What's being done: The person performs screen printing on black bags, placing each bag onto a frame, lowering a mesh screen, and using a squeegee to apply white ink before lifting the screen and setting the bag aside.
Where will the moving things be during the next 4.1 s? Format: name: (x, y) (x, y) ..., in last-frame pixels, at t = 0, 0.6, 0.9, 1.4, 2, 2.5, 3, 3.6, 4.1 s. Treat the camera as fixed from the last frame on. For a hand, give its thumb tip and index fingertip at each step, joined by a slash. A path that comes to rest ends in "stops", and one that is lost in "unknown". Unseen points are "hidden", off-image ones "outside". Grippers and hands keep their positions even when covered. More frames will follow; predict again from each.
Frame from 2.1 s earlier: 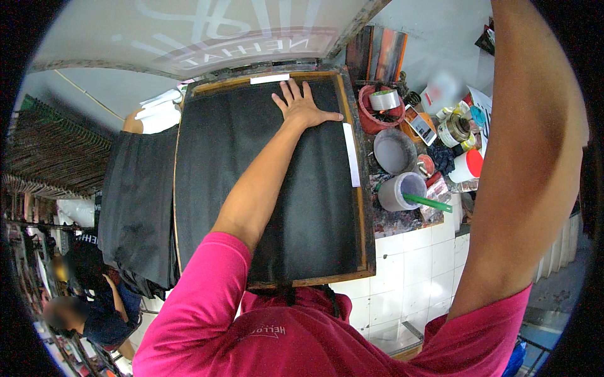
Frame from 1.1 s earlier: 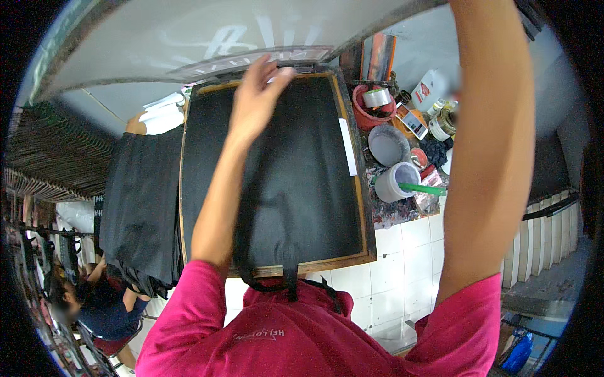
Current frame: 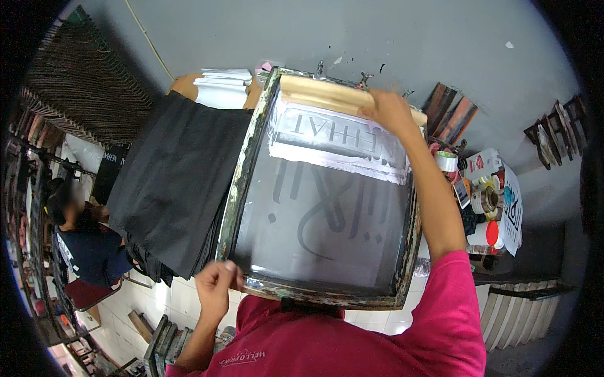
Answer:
wooden squeegee: (347, 99) (346, 147) (350, 101) (350, 129) (355, 96) (354, 107) (340, 160) (350, 130) (348, 92)
left hand: (230, 265)/(238, 275) (231, 243)/(221, 224) (233, 243)/(222, 225) (232, 243)/(223, 226) (276, 129)/(269, 101) (309, 102)/(303, 90) (292, 154)/(291, 141) (234, 241)/(214, 195) (247, 288)/(213, 240)
right hand: (365, 110)/(371, 94) (359, 158)/(372, 147) (364, 115)/(377, 104) (368, 140)/(370, 126) (374, 109)/(385, 101) (368, 126)/(389, 118) (369, 171)/(384, 166) (378, 144)/(386, 136) (369, 107)/(379, 86)

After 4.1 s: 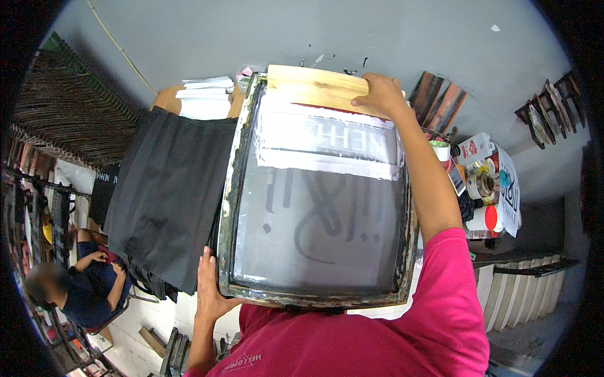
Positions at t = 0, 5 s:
black tote bag: (170, 191) (320, 197)
left hand: (250, 298)/(211, 256) (401, 157)/(396, 147)

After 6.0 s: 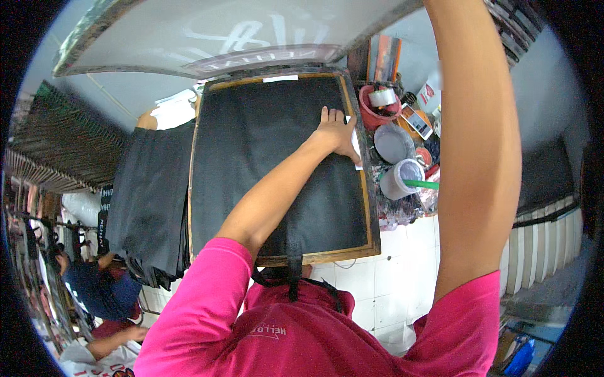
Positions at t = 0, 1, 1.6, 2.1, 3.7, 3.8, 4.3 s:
mesh printing screen: (236, 33) (269, 161) (265, 154) (265, 154) (263, 155) (263, 155) (271, 157)
wooden squeegee: hidden (264, 75) (271, 131) (269, 96) (269, 130) (269, 115) (264, 73)
left hand: (360, 162)/(355, 114) (241, 262)/(254, 270) (188, 214)/(181, 202) (190, 215)/(182, 204) (205, 157)/(188, 132) (196, 198)/(174, 167) (216, 264)/(179, 222)
right hand: outside (283, 75)/(286, 55) (290, 133)/(292, 125) (286, 99)/(286, 90) (298, 129)/(297, 120) (295, 117)/(297, 109) (282, 81)/(288, 61)

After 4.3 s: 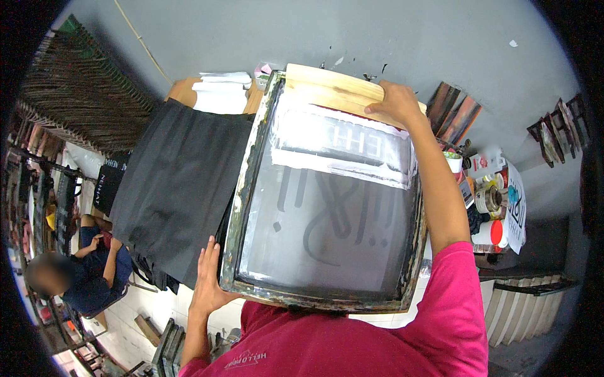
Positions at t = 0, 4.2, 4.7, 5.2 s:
mesh printing screen: (330, 190) hidden hidden (387, 51)
black tote bag: (181, 184) (334, 207) (335, 203) (363, 222)
left hand: (247, 292)/(214, 243) (413, 171)/(389, 121) (415, 167)/(388, 117) (422, 134)/(399, 102)

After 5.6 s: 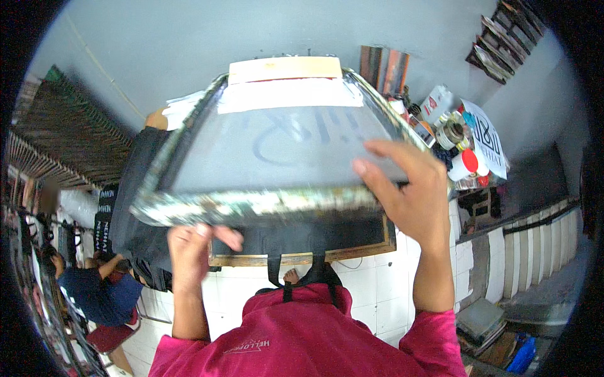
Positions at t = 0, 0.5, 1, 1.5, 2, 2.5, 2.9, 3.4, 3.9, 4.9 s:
mesh printing screen: (288, 137) (286, 163) (290, 164) (288, 164) (285, 155) (285, 155) (285, 155) (285, 155) (286, 161) (241, 67)
wooden squeegee: (285, 69) (279, 76) (286, 94) (281, 121) (286, 80) (283, 88) (282, 116) (287, 125) (281, 78) hidden
left hand: (204, 222)/(226, 245) (243, 257)/(261, 263) (246, 260)/(258, 270) (244, 260)/(257, 275) (227, 169)/(227, 177) (246, 98)/(241, 91) (245, 128)/(239, 123) (225, 189)/(197, 160) (240, 268)/(191, 226) (132, 98)/(85, 100)
right hand: (361, 167)/(374, 147) (299, 82)/(306, 61) (303, 102)/(307, 92) (305, 129)/(302, 121) (302, 87)/(310, 75) (296, 99)/(316, 88) (300, 127)/(321, 117) (319, 132)/(316, 124) (300, 88)/(306, 73) (349, 5)/outside

